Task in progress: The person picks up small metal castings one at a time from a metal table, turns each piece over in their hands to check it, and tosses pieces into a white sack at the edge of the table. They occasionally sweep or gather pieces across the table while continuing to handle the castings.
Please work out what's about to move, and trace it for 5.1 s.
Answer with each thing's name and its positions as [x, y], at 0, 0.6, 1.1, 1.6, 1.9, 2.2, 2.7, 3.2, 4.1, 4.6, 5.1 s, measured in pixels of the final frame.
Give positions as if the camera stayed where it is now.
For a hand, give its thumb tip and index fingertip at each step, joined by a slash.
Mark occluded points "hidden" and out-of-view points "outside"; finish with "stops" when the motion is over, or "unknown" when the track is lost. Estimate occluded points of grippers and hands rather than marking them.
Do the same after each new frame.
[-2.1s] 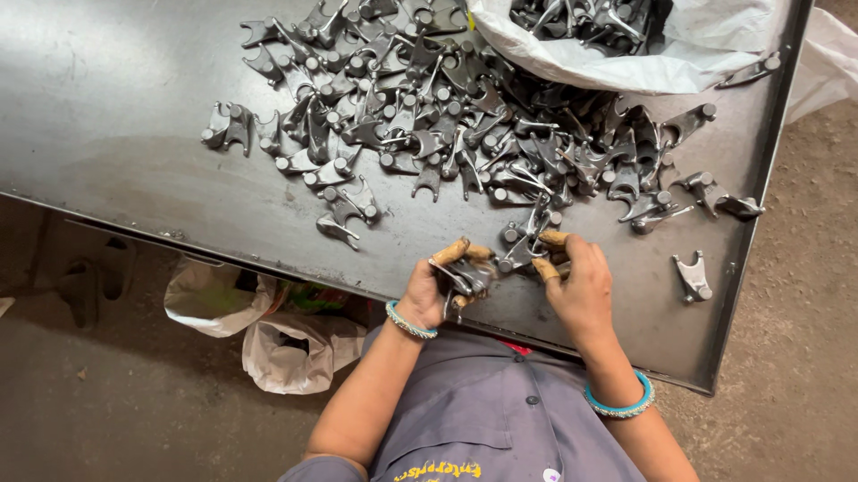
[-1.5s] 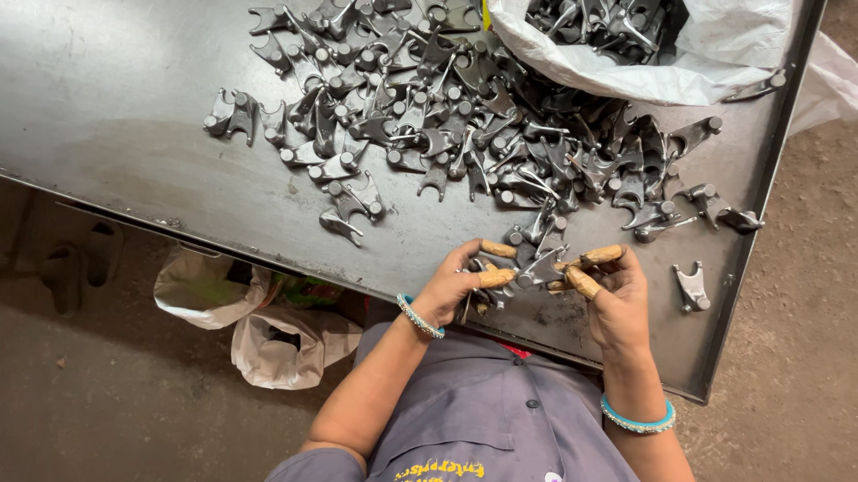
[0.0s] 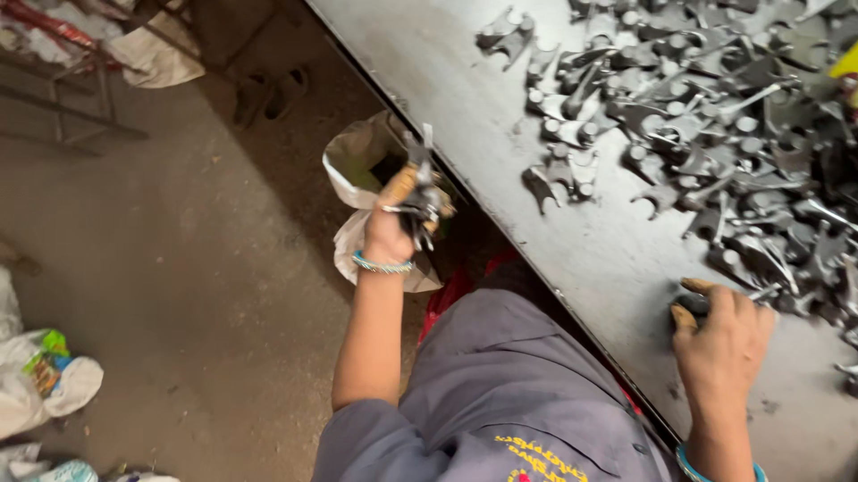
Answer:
bunch of metal castings: [421, 212] [378, 181] [548, 247] [645, 350] [648, 355] [656, 354] [670, 335] [653, 314] [680, 345] [655, 311] [655, 339]
forked metal casting: [421, 154] [446, 97] [466, 50] stops
forked metal casting: [693, 305] [675, 306] [697, 343] [707, 366] [715, 362] [694, 368] hidden hidden hidden hidden hidden
forked metal casting: hidden hidden hidden [749, 343] [749, 343] [749, 343] [749, 343] [759, 335] [750, 363] [670, 302] hidden
forked metal casting: hidden hidden hidden hidden hidden hidden hidden hidden hidden [762, 371] [698, 342]
left hand: [408, 169]/[426, 175] [372, 137]/[379, 147] [568, 229]/[583, 229] [683, 333]/[685, 342] [691, 335]/[695, 352] [693, 323]/[695, 348] [696, 291]/[712, 335] [683, 272]/[704, 314] [713, 297]/[732, 351] [673, 268]/[703, 306] [680, 292]/[704, 329]
right hand: [678, 312]/[695, 289] [667, 313]/[685, 293] [728, 376]/[759, 352] [748, 391]/[751, 361] [766, 391]/[730, 363] [751, 394]/[731, 372] [723, 347]/[785, 357] [740, 336]/[783, 328] [779, 370]/[801, 360] [776, 387]/[776, 375] [738, 367]/[745, 348]

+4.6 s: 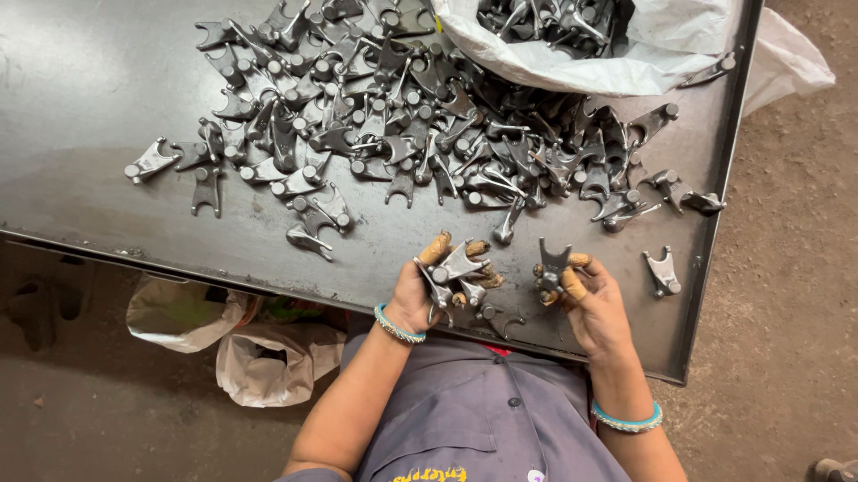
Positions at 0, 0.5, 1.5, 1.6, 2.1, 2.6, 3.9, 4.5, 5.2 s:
bunch of metal castings: [453, 278] [476, 296] hidden hidden hidden hidden hidden hidden hidden
forked metal casting: [552, 265] [496, 279] hidden hidden hidden hidden hidden hidden hidden
forked metal casting: [508, 221] [508, 221] [508, 221] [508, 221] [526, 227] [547, 260] [86, 303] hidden hidden
forked metal casting: hidden hidden hidden hidden hidden hidden [458, 256] [500, 281] [535, 277]
left hand: [440, 236]/[481, 249] [464, 247]/[502, 261] outside [521, 47]/[502, 33] [465, 206]/[474, 148] [489, 266]/[484, 211] [69, 322]/[56, 326] [115, 257]/[84, 258] [489, 289]/[487, 251]
right hand: [566, 271]/[563, 260] [523, 284]/[519, 265] [564, 94]/[585, 80] [523, 171]/[538, 146] [528, 257]/[533, 242] [559, 289]/[567, 254] [463, 262]/[450, 237] [512, 284]/[521, 270] [558, 281]/[563, 252]

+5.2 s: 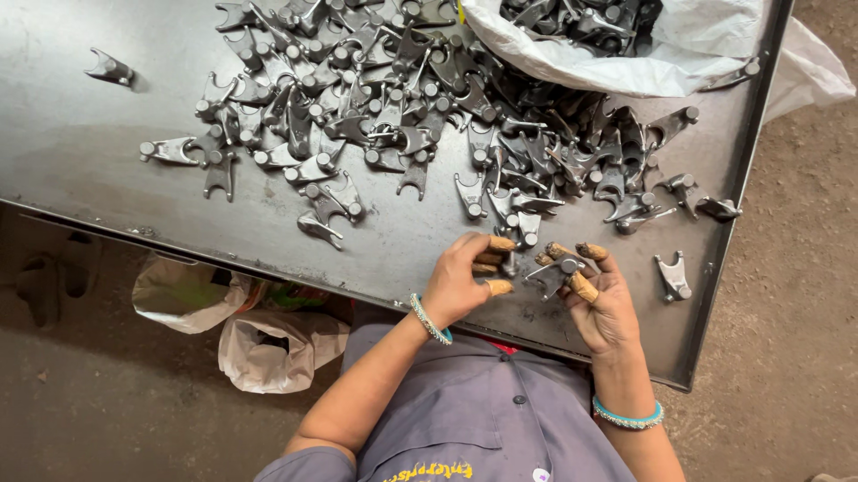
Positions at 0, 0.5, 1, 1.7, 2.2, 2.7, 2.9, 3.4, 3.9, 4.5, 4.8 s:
forked metal casting: [554, 273] [538, 279] [528, 275] hidden hidden hidden hidden hidden hidden hidden hidden
forked metal casting: [509, 261] [509, 261] [509, 261] [506, 253] [550, 266] [540, 261] [492, 285] [182, 260] hidden hidden hidden
forked metal casting: [471, 195] [471, 195] [471, 195] [471, 195] [477, 215] [479, 238] [479, 238] [471, 236] [465, 269] [517, 269] [508, 267]
left hand: [508, 283]/[509, 245] [508, 285]/[510, 270] [499, 270]/[501, 271] [469, 236]/[454, 196] [496, 250]/[489, 214] [503, 275]/[492, 248] [487, 277]/[483, 270] [163, 268]/[162, 274] [154, 259]/[140, 251] [444, 229]/[449, 219] [471, 249]/[494, 256]
right hand: [577, 278]/[583, 249] [562, 280]/[561, 252] [551, 289]/[540, 278] [499, 279]/[522, 248] [569, 283]/[564, 260] [565, 281]/[547, 267] [503, 303]/[515, 267] [482, 265]/[491, 239] [467, 284]/[487, 266] [545, 269]/[529, 269] [538, 271]/[522, 272]

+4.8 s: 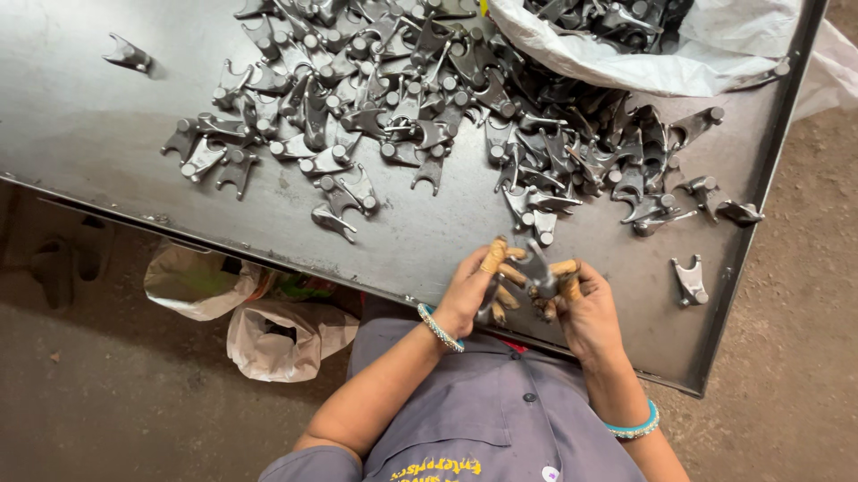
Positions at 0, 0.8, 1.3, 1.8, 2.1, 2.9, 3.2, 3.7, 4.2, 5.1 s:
forked metal casting: [534, 268] [449, 252] [464, 244] [453, 247] [450, 246] [471, 255] [488, 268] hidden hidden hidden
forked metal casting: hidden [533, 231] [521, 267] [510, 270] [511, 272] [564, 272] [563, 273] [486, 286] [486, 299] [477, 307]
forked metal casting: hidden hidden [543, 234] [543, 234] [543, 234] [543, 234] [543, 234] [546, 234] [570, 259] [513, 305]
left hand: [495, 248]/[518, 255] [435, 227]/[469, 243] [429, 222]/[478, 224] [414, 215]/[478, 225] [414, 221]/[464, 223] [444, 221]/[505, 242] [472, 241]/[519, 255] [475, 256]/[520, 262] [474, 266]/[515, 274] [468, 261]/[498, 285]
right hand: [565, 272]/[547, 273] [511, 260]/[524, 225] [507, 286]/[516, 266] [521, 283]/[517, 250] [516, 290]/[534, 261] [576, 283]/[567, 267] [572, 288]/[567, 268] [530, 245]/[564, 219] [585, 265]/[582, 252] [531, 241]/[541, 228]

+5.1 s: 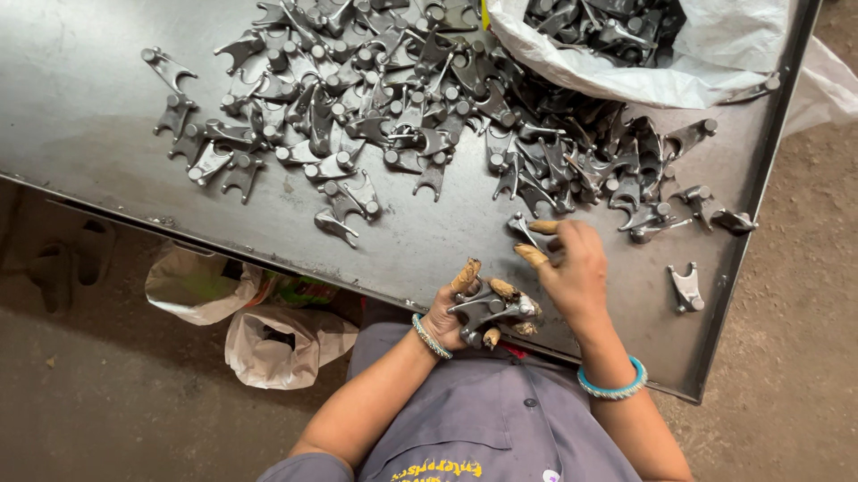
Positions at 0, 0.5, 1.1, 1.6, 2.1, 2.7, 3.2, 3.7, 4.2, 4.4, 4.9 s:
forked metal casting: [477, 311] [473, 299] [476, 301] [483, 299] [516, 241] hidden hidden hidden hidden hidden hidden
forked metal casting: [524, 230] [547, 249] [572, 260] [548, 271] [592, 200] hidden hidden hidden hidden hidden hidden
forked metal casting: hidden hidden hidden hidden hidden hidden [577, 245] [587, 272] [579, 270] [573, 272] [502, 274]
left hand: [469, 266]/[498, 289] [466, 260]/[506, 286] [471, 258]/[511, 284] [478, 261]/[521, 271] [510, 181]/[556, 198] [563, 146]/[562, 107] [520, 242]/[539, 194] [502, 262]/[496, 200] [510, 253]/[499, 205] [523, 268]/[520, 253] [510, 263]/[517, 264]
right hand: [530, 246]/[540, 234] [551, 262]/[572, 239] [589, 255]/[591, 239] [562, 274]/[556, 260] [610, 222]/[611, 206] [579, 193]/[592, 150] [576, 262]/[600, 234] [611, 293]/[614, 271] [612, 281]/[590, 278] [599, 291]/[578, 277] [579, 252]/[621, 223]

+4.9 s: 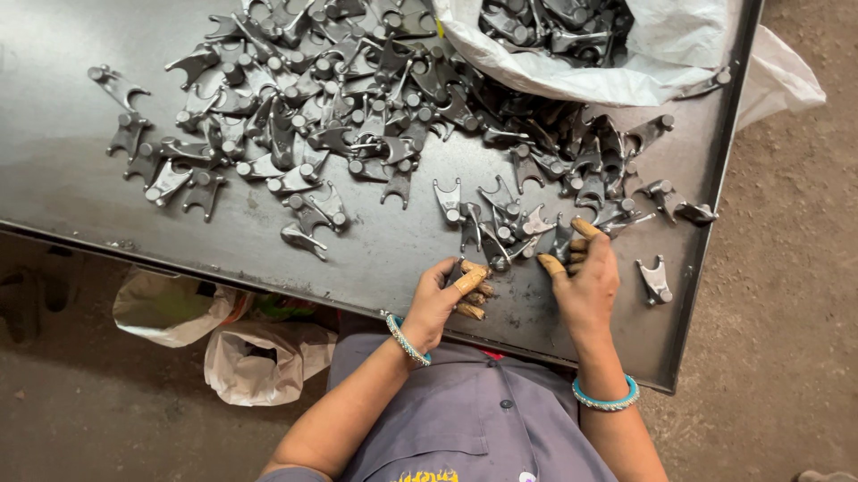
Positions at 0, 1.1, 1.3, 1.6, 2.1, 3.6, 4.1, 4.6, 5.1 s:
forked metal casting: [466, 284] [478, 309] [466, 307] hidden hidden hidden hidden hidden hidden
forked metal casting: [562, 241] [495, 292] [484, 294] [475, 296] [485, 279] hidden hidden hidden hidden
forked metal casting: [536, 222] [536, 222] [532, 227] [535, 246] [566, 265] [474, 321] hidden hidden hidden
forked metal casting: hidden hidden hidden hidden [526, 261] [553, 272] [512, 297] [475, 314] [466, 314]
forked metal casting: hidden hidden hidden hidden hidden [518, 244] [518, 244] [520, 264] [532, 271]
left hand: [474, 273]/[481, 273] [477, 270]/[502, 276] [476, 271]/[493, 272] [480, 276]/[488, 269] [492, 268]/[494, 257] [471, 281]/[504, 291] [472, 281]/[510, 292] [460, 274]/[499, 296] [453, 277]/[495, 299]
right hand: [543, 257]/[581, 226] [541, 270]/[535, 257] [542, 248]/[536, 217] [541, 263]/[542, 233] [575, 282]/[588, 249] [557, 273]/[560, 251] [535, 288]/[534, 258] [498, 271]/[521, 254] [546, 299]/[551, 267]

